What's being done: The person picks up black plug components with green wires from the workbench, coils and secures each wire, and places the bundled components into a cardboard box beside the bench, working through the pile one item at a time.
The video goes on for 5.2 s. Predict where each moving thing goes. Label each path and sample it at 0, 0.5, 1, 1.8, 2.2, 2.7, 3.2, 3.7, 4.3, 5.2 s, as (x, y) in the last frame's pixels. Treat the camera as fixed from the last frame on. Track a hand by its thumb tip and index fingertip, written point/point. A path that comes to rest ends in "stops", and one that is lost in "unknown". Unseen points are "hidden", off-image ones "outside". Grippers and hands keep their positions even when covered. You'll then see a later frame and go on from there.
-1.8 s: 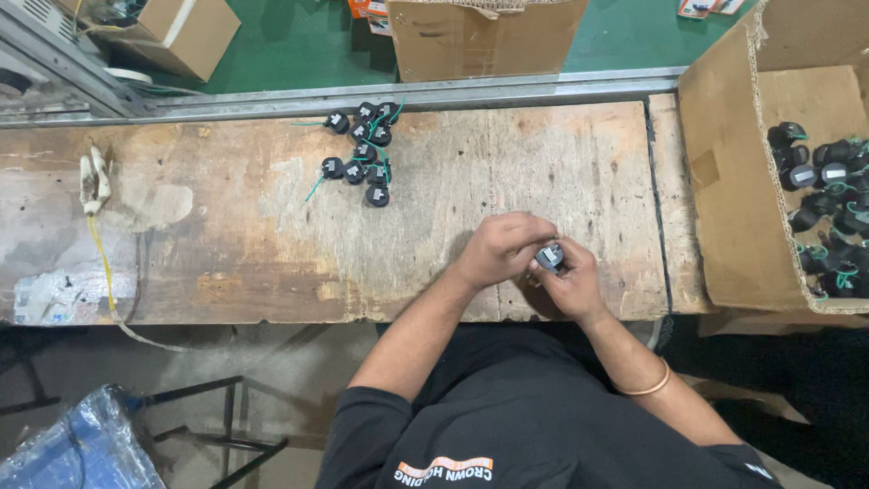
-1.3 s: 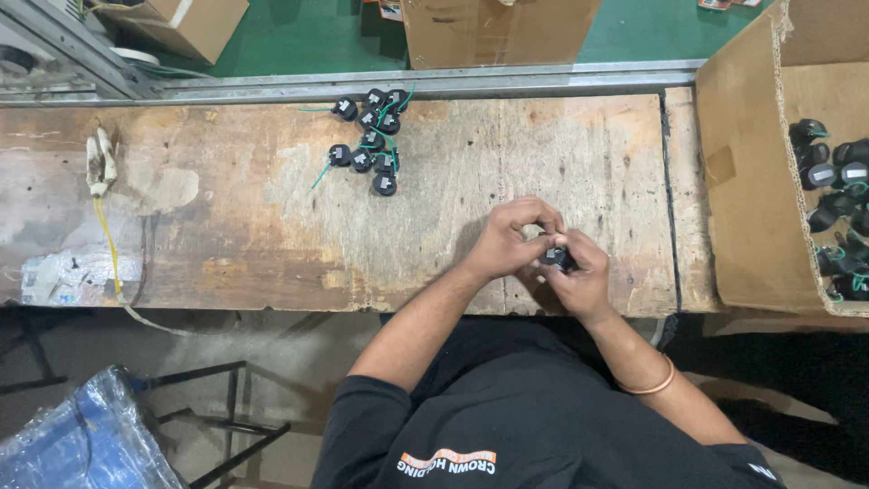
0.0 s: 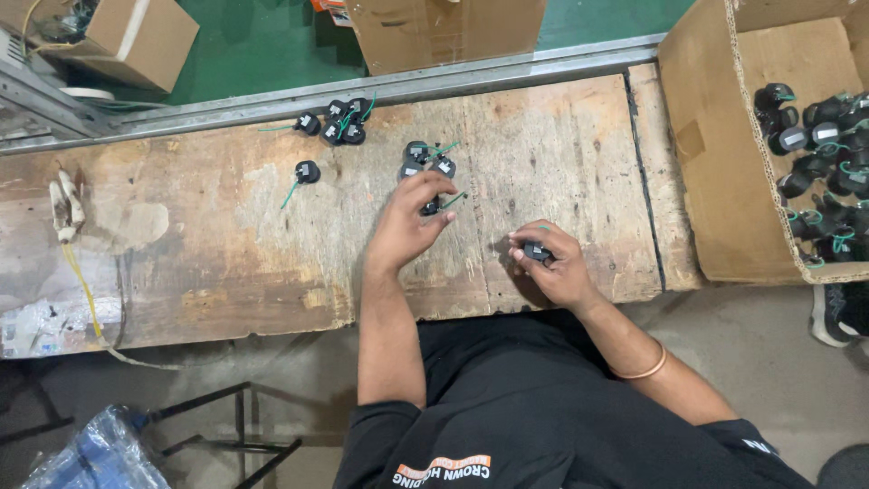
black plug component with green wire: (429, 205) (499, 246) (524, 251) (523, 260) (522, 256) (558, 262) (551, 267) (552, 262) (536, 271) (546, 269)
black plug component with green wire: (410, 171) (418, 179) (418, 179) (418, 179) (418, 179) (418, 179) (442, 194) (520, 226) (520, 256) (518, 254)
left hand: (449, 216)/(450, 191) (502, 234)/(500, 225) (522, 244)/(515, 236) (516, 250)/(523, 238) (523, 251)/(513, 242) (397, 177)/(396, 158) (443, 191)/(434, 185) (514, 238)/(525, 203) (514, 240)/(518, 231) (521, 241)/(509, 232)
right hand: (517, 253)/(512, 241) (516, 258)/(526, 219) (518, 266)/(523, 232) (509, 279)/(514, 249) (507, 265)/(514, 240) (519, 265)/(537, 258) (513, 269)/(521, 236) (514, 261)/(527, 221) (503, 276)/(515, 235) (512, 269)/(521, 242)

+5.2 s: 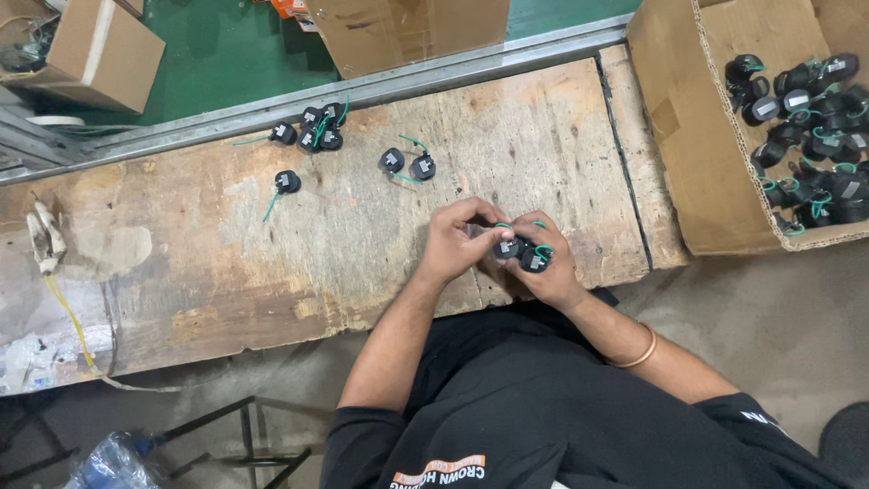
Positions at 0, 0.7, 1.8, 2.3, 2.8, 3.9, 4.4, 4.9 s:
black plug component with green wire: (535, 258) (556, 252) (549, 247) (559, 244) (549, 258) (563, 234) (564, 241) (552, 234)
black plug component with green wire: (506, 246) (527, 243) (529, 228) (547, 222) (532, 239) (551, 227) (553, 233) (541, 217)
black plug component with green wire: (391, 160) (397, 169) (509, 249) (523, 238) (509, 249) (538, 244) (541, 253) (511, 213)
black plug component with green wire: (422, 167) (422, 167) (422, 167) (422, 167) (422, 167) (453, 211) (470, 212) (505, 258)
left hand: (508, 233)/(495, 224) (403, 190)/(403, 175) (505, 229)/(505, 216) (503, 241)/(513, 226) (505, 238)/(497, 232) (469, 206)/(464, 192) (469, 204)/(464, 193) (502, 244)/(499, 233)
right hand: (502, 261)/(508, 233) (526, 264)/(516, 241) (521, 261)/(516, 216) (532, 251)/(540, 208) (513, 263)/(521, 234) (558, 248)/(538, 218) (562, 256)/(536, 220) (534, 246)/(527, 205)

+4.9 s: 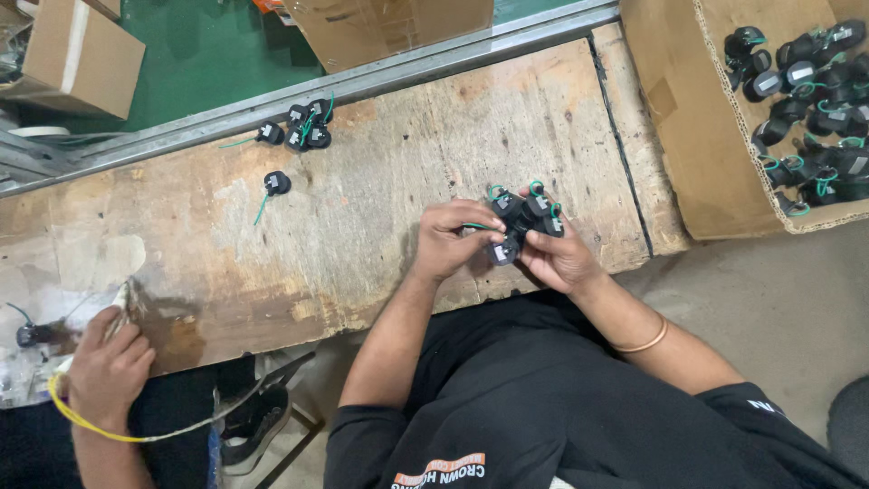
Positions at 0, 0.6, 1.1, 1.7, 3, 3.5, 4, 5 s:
black plug component with green wire: (550, 223) (558, 227) (558, 227) (546, 244) hidden hidden hidden hidden
black plug component with green wire: (538, 206) (546, 212) (545, 213) (533, 226) hidden hidden hidden hidden
black plug component with green wire: (502, 250) (524, 242) (530, 243) (504, 244) hidden hidden hidden hidden
left hand: (499, 235)/(495, 224) (493, 227)/(499, 218) (503, 244)/(506, 231) (501, 236)/(482, 230) (490, 198)/(474, 200) (495, 197)/(478, 195) (519, 246)/(528, 165) (505, 219)/(492, 181)
right hand: (532, 236)/(523, 194) (542, 241)/(529, 202) (547, 241)/(530, 205) (510, 255)/(518, 219) (826, 179)/(843, 163) unknown

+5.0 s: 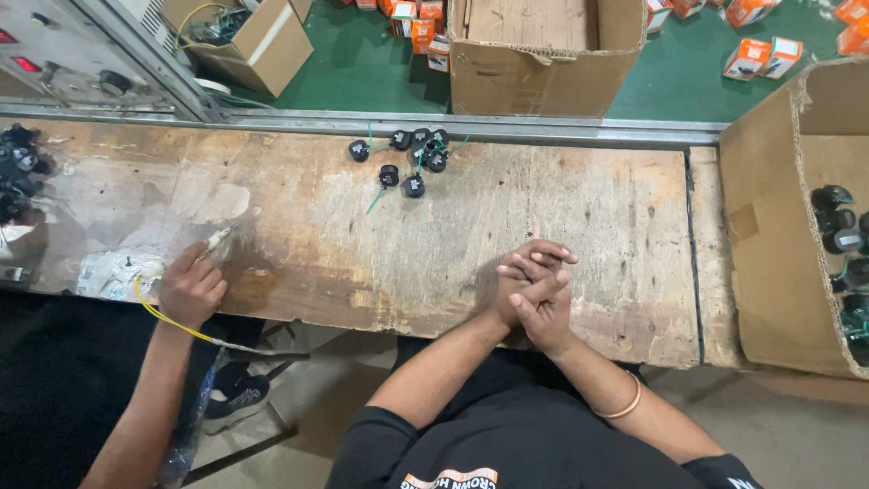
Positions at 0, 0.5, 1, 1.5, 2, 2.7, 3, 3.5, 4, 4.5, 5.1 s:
black plug component with green wire: hidden hidden hidden (498, 223) (496, 222) (494, 216) (493, 205) (554, 297) (552, 302) stops
bunch of black plug components with green wires: (424, 148) (420, 149) (490, 161) (528, 175) stops
left hand: (565, 282)/(561, 245) (419, 160)/(383, 140) (487, 181)/(476, 154) (495, 236)/(493, 193) (493, 243)/(491, 214) (502, 229)/(497, 209) (510, 216)/(498, 200) (561, 272)/(564, 255) (547, 287)/(550, 283) (555, 297)/(547, 278) (481, 197)/(460, 169)
right hand: (513, 299)/(517, 261) (523, 320)/(518, 294) (518, 317)/(512, 294) (527, 315)/(521, 302) (526, 312)/(521, 300) (528, 306)/(523, 294) (534, 296)/(540, 260) (534, 302)/(537, 289) (528, 306)/(536, 295) (526, 312)/(533, 292) (536, 311)/(532, 289)

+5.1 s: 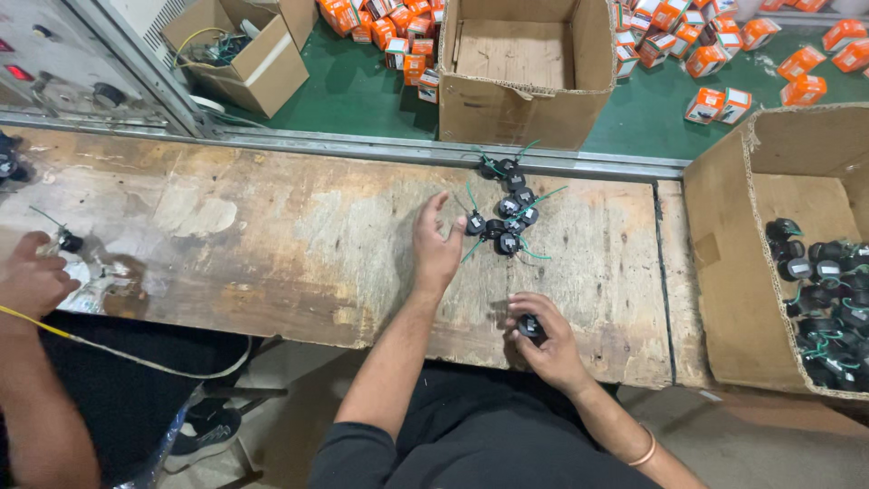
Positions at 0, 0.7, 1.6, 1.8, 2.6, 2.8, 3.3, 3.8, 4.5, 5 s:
black plug component with green wire: (531, 327) (540, 307) (551, 317) hidden hidden hidden hidden hidden hidden hidden
black plug component with green wire: (475, 224) (500, 304) (520, 326) (544, 318) (525, 329) (525, 330) (528, 326) (533, 317) hidden hidden
black plug component with green wire: (494, 228) (494, 228) (494, 228) (493, 233) (496, 229) (495, 229) (486, 233) (518, 294) (528, 325) (535, 320)
left hand: (465, 220)/(445, 193) (515, 260)/(518, 249) (534, 288)/(522, 278) (500, 250)/(483, 242) (480, 251)/(480, 245) (474, 246)/(468, 235) (473, 233)/(473, 230) (510, 272)/(518, 272) (520, 287)/(529, 290) (532, 316)/(526, 298)
right hand: (517, 332)/(513, 310) (525, 315)/(536, 275) (525, 321)/(538, 299) (532, 320)/(543, 299) (525, 322)/(521, 303) (525, 321)/(520, 303) (527, 321)/(522, 304) (519, 324)/(534, 293) (514, 339)/(525, 303) (519, 326)/(534, 304)

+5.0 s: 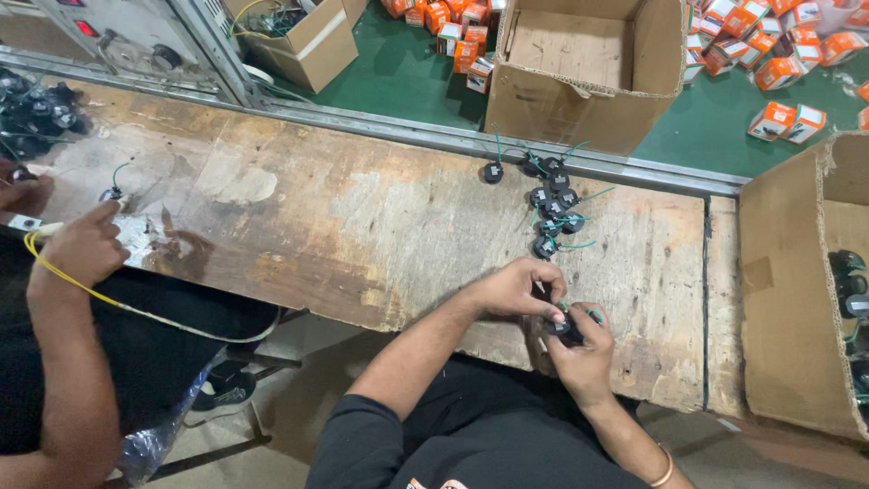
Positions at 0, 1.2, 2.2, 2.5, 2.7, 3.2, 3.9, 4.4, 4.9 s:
black plug component with green wire: (563, 326) (586, 335) (593, 342) (592, 342) (588, 341) (579, 343) (582, 339) (608, 340) (611, 334)
black plug component with green wire: (545, 246) (545, 246) (529, 255) (534, 256) (552, 295) (559, 322) (563, 318) (588, 319) (598, 317)
left hand: (558, 321)/(554, 302) (526, 230)/(508, 202) (532, 267)/(538, 241) (541, 258)/(541, 253) (558, 288)/(562, 280) (570, 311)/(578, 303) (572, 311)/(568, 297) (526, 238)/(532, 215) (542, 277)/(559, 250)
right hand: (543, 330)/(561, 309) (556, 333)/(574, 322) (555, 331)/(571, 323) (556, 330)/(570, 315) (552, 331)/(568, 302) (548, 335)/(564, 313) (554, 331)/(567, 308) (578, 336)/(588, 307) (592, 334)/(592, 304)

